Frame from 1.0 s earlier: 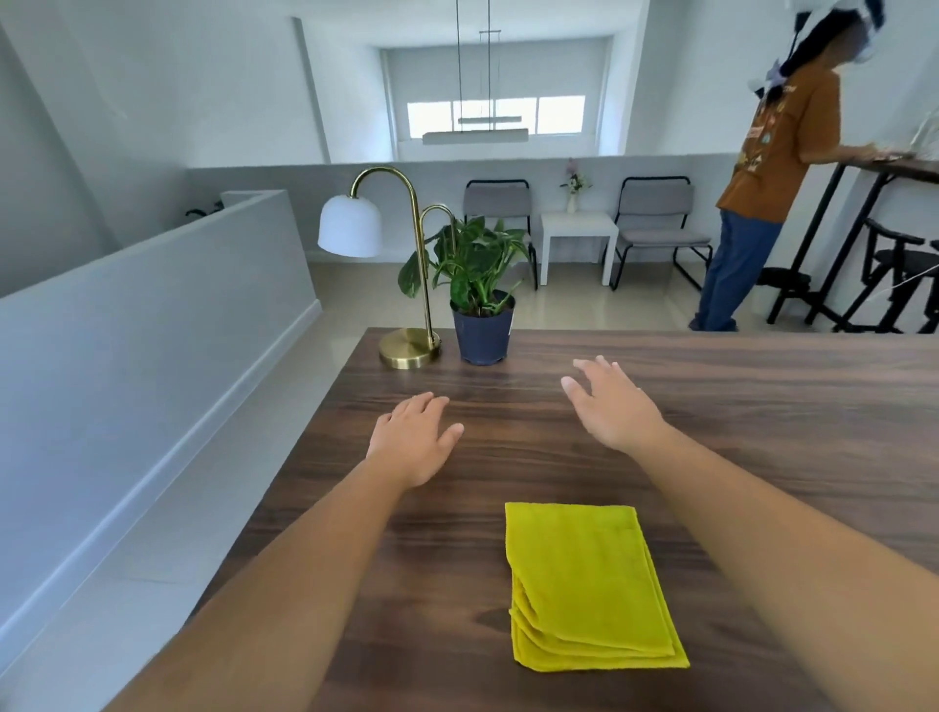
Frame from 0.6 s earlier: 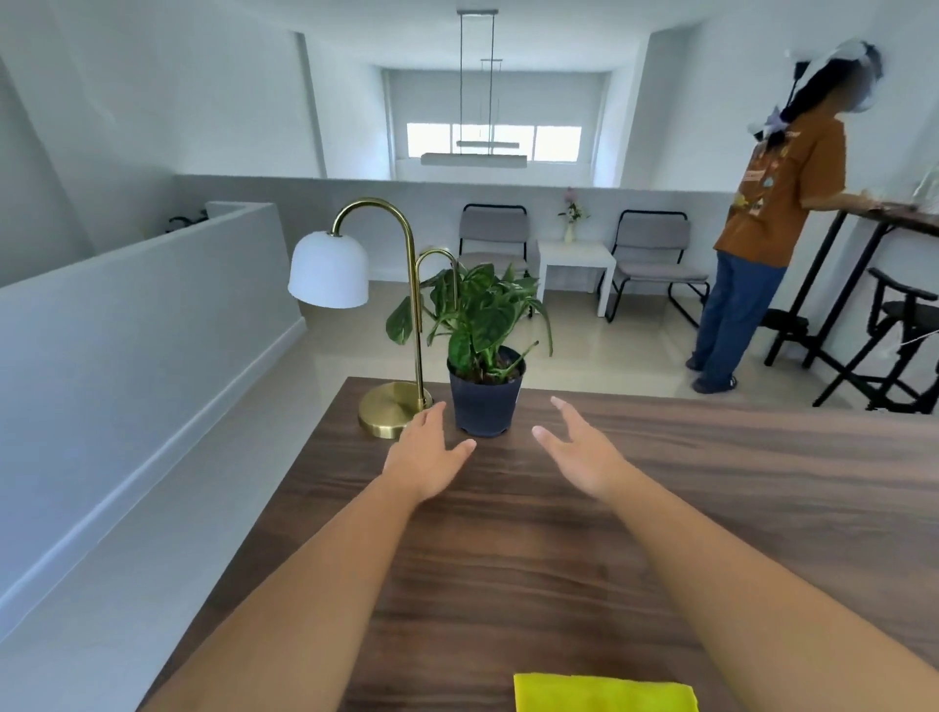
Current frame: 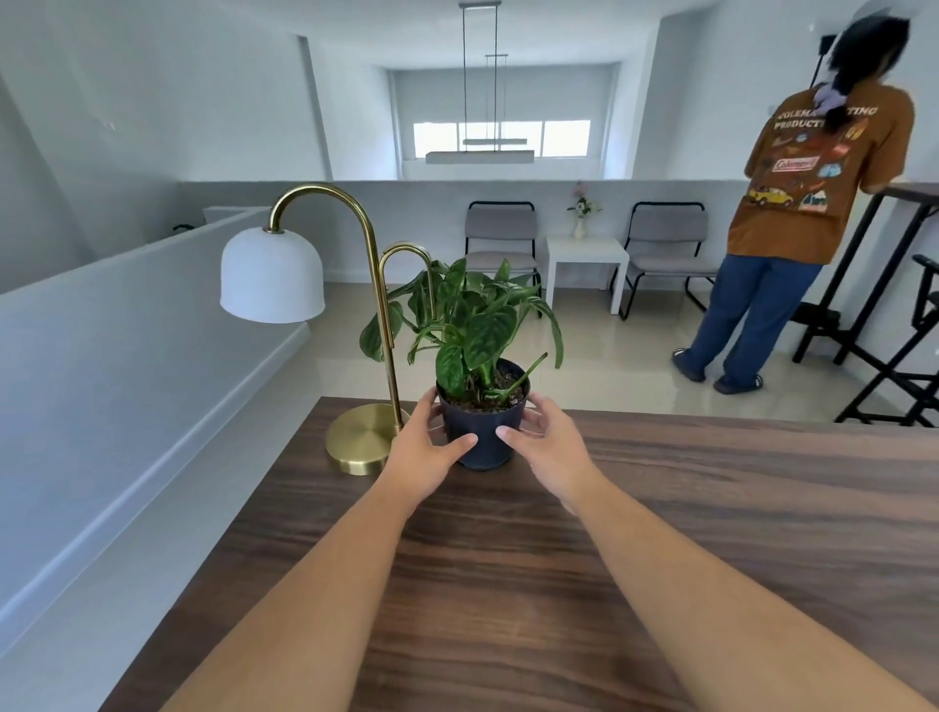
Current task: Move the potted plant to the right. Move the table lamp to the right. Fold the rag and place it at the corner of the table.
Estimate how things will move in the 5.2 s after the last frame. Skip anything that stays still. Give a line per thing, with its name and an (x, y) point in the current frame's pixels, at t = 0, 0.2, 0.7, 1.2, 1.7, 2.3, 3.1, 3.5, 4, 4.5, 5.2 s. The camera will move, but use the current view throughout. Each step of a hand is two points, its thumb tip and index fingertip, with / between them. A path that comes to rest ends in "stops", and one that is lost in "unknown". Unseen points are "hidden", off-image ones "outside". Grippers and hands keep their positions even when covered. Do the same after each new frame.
green plant in dark blue pot: (480, 374) (506, 372) (729, 439) (744, 475) stops
brass table lamp with white shade: (383, 323) (383, 323) (383, 323) (383, 323) (383, 323) (383, 323) (404, 334) (526, 360) (611, 403) (626, 407) (733, 509)
left hand: (474, 435)/(443, 382) (502, 441)/(466, 381) (705, 531)/(674, 438) (725, 576)/(684, 476) (646, 548)/(605, 462) (388, 445)/(362, 393) (419, 476)/(370, 411) (531, 527)/(463, 441) (611, 566)/(519, 470) (601, 572)/(523, 469) outside
right hand: (497, 431)/(515, 391) (525, 438)/(544, 398) (757, 531)/(775, 471) (775, 579)/(789, 508) (721, 611)/(759, 597) (417, 405)/(428, 385) (410, 390)/(404, 383) (521, 429)/(517, 420) (597, 464)/(589, 455) (607, 468)/(594, 450) outside

